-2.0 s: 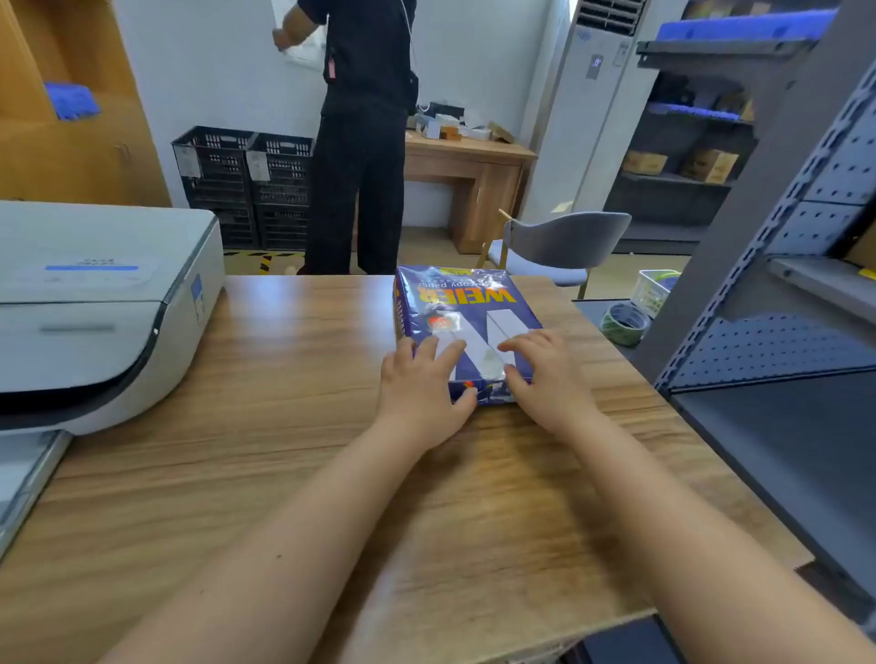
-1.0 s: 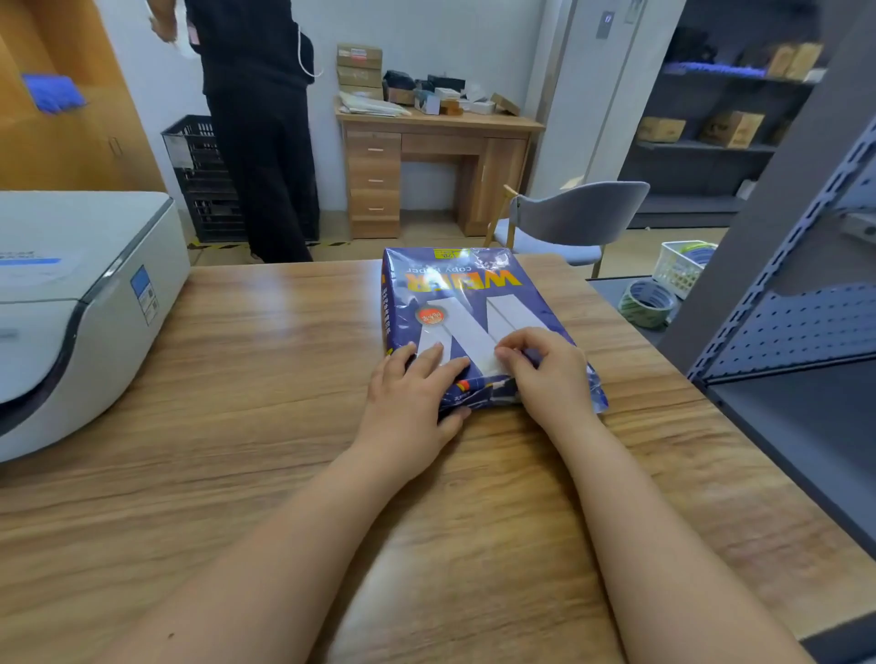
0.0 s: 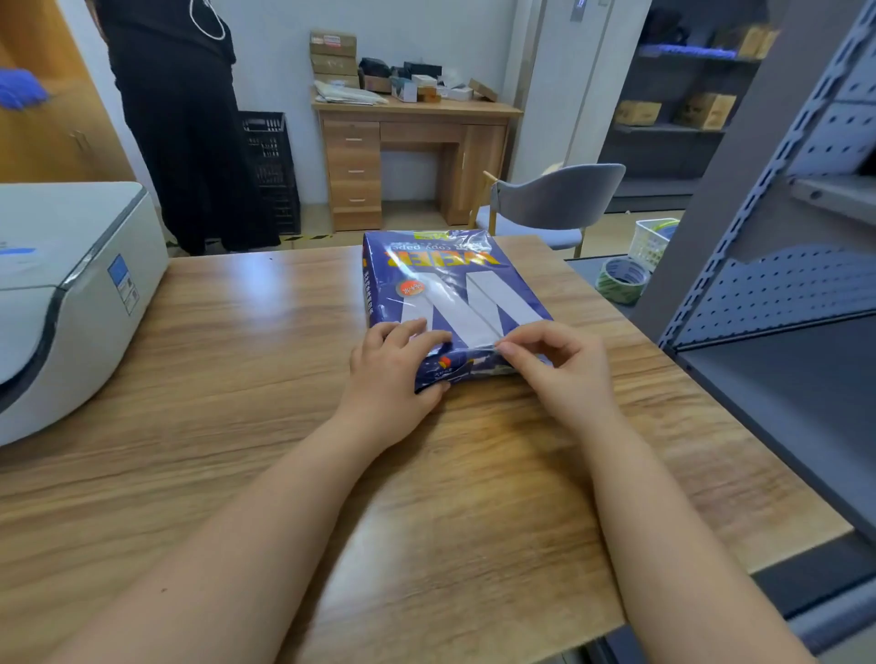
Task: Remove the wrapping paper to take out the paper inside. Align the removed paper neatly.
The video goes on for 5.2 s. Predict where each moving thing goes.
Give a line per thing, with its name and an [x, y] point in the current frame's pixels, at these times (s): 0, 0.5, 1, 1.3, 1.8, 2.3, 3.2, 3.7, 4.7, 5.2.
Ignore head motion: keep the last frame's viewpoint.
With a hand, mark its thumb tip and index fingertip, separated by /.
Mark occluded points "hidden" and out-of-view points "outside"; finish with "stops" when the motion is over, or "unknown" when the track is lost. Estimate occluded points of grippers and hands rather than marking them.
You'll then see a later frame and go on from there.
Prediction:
stack of white paper sheets: hidden hidden hidden hidden hidden [468, 352] [467, 344] [475, 361] [511, 408] [511, 418]
left hand: [444, 386]/[444, 340] [444, 385]/[443, 340] [446, 378]/[437, 334] [422, 381]/[438, 330] [419, 355]/[428, 332] [430, 360]/[451, 343] [440, 345]/[448, 340] [430, 382]/[437, 373] [448, 461]/[396, 374] [411, 415]/[417, 414]
right hand: [504, 348]/[504, 349] [512, 363]/[516, 365] [505, 399]/[509, 421] [516, 374]/[507, 367] [507, 362]/[497, 357] [489, 356]/[491, 333] [491, 339]/[491, 336] [521, 356]/[519, 363] [601, 408]/[597, 386] [603, 415]/[595, 394]

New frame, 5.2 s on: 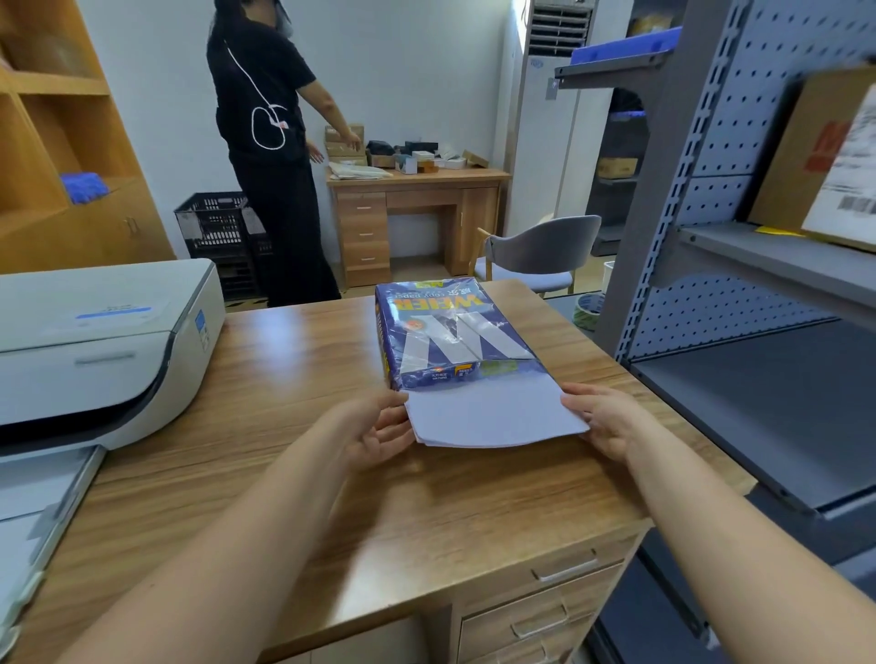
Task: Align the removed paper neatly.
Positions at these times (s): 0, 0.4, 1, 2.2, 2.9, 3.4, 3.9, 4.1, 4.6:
stack of white paper sheets: [489, 409] [492, 416] [499, 426] [509, 439] [514, 455] [526, 467] [548, 507] [550, 511] [413, 479]
left hand: [414, 407]/[418, 406] [418, 426]/[420, 415] [423, 426]/[424, 427] [420, 447]/[425, 429] [426, 466]/[427, 445] [423, 474]/[424, 453] [425, 509]/[427, 485] [411, 512]/[417, 485] [271, 482]/[289, 446]
right hand: [558, 405]/[555, 392] [568, 418]/[563, 404] [582, 431]/[578, 419] [583, 427]/[579, 431] [590, 437]/[589, 428] [611, 457]/[608, 442] [662, 491]/[652, 471] [682, 493]/[668, 471] [550, 472]/[548, 451]

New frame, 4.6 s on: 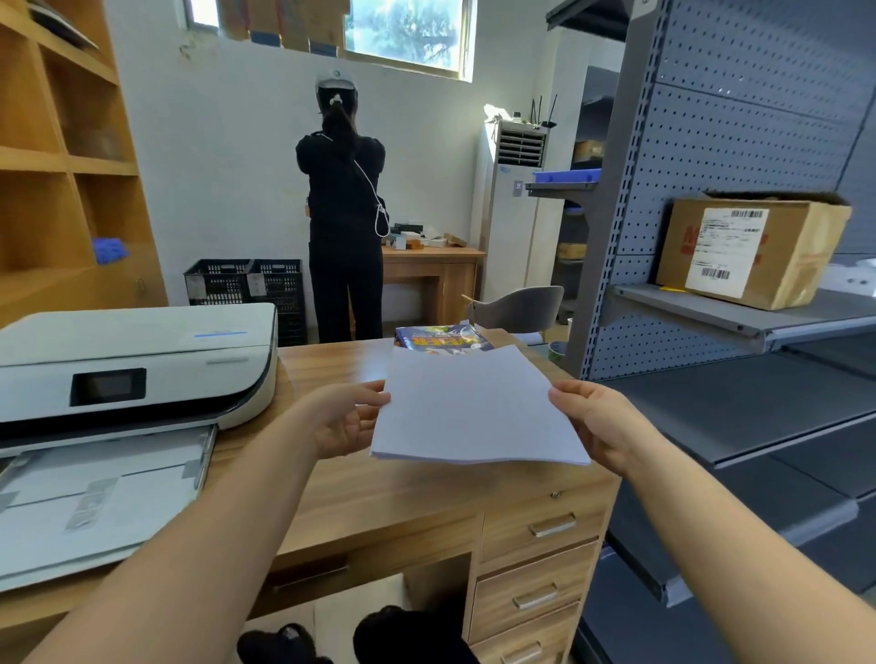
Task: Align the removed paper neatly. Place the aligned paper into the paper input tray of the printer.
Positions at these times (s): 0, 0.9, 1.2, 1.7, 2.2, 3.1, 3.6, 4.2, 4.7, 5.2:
stack of white paper sheets: [471, 405] [288, 397] [245, 411] [162, 450] [79, 525] [26, 575] [51, 557] [56, 546] [43, 549] [49, 537]
left hand: [392, 405]/[395, 392] [194, 408]/[210, 391] [143, 425]/[160, 404] [36, 470]/[59, 446] outside outside outside outside outside outside
right hand: [546, 394]/[544, 391] [365, 379]/[366, 371] [324, 390]/[324, 383] [252, 426]/[265, 412] [170, 491]/[189, 467] [137, 568]/[157, 547] [155, 556]/[174, 536] [154, 545]/[173, 528] [136, 581]/[150, 561] [134, 571]/[150, 568]

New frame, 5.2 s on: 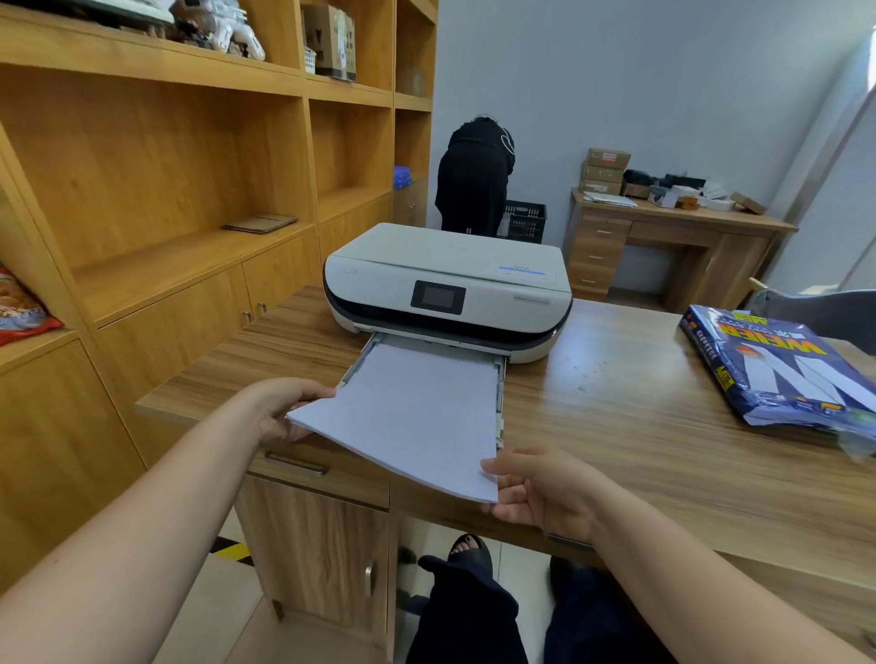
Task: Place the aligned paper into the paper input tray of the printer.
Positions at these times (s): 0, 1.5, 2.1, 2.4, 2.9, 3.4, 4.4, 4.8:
stack of white paper sheets: [416, 412] [418, 404] [421, 389] [421, 386] [428, 383] [429, 377] [426, 384] [426, 385]
left hand: [339, 400]/[335, 406] [323, 419]/[333, 409] [334, 390]/[337, 394] [323, 404]/[334, 397] [338, 401]/[346, 391] [339, 401]/[343, 392] [358, 409]/[350, 378] [357, 411]/[349, 379]
right hand: [478, 473]/[476, 471] [480, 454]/[471, 448] [476, 448]/[483, 435] [473, 436]/[479, 426] [477, 432]/[485, 419] [477, 422]/[485, 419] [468, 439]/[493, 430] [469, 447]/[492, 434]

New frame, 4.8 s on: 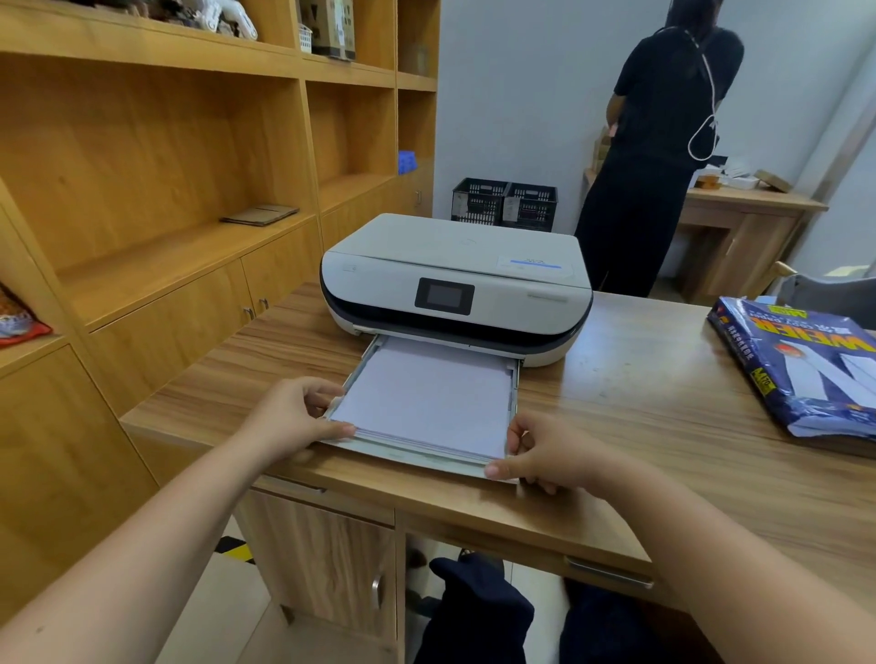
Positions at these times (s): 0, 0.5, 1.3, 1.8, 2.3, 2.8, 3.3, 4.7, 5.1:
stack of white paper sheets: [431, 397] [430, 398] [430, 398] [430, 398] [430, 398] [430, 398] [431, 395] [438, 383] [447, 374]
printer paper input tray: [416, 455] [416, 455] [416, 455] [416, 455] [416, 455] [416, 455] [418, 457] [430, 419] [441, 399]
left hand: [356, 428]/[347, 391] [309, 326]/[345, 337] [318, 337]/[358, 347] [315, 340]/[358, 346] [332, 343]/[361, 337] [408, 410]/[413, 354] [417, 456]/[411, 388] [427, 408]/[415, 357] [437, 396]/[438, 335]
right hand: [480, 471]/[506, 454] [556, 367]/[535, 371] [558, 365]/[527, 376] [549, 370]/[523, 379] [527, 378]/[517, 378] [460, 416]/[485, 347] [430, 469]/[438, 399] [447, 416]/[463, 355] [460, 413]/[475, 360]

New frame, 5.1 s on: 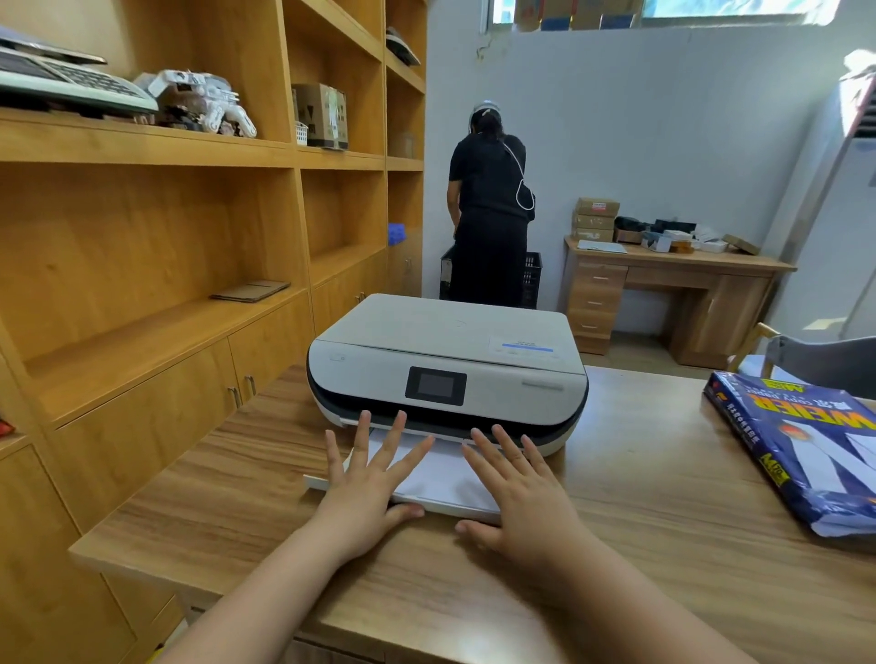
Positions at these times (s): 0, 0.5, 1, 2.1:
stack of white paper sheets: [441, 474] [455, 457] hidden hidden
printer paper input tray: [435, 507] [445, 471] [451, 448] [452, 442]
left hand: [430, 507]/[429, 434] [436, 471]/[429, 400] [436, 457]/[425, 372] [435, 442]/[428, 369]
right hand: [457, 524]/[470, 458] [477, 477]/[481, 392] [474, 459]/[479, 373] [482, 444]/[479, 372]

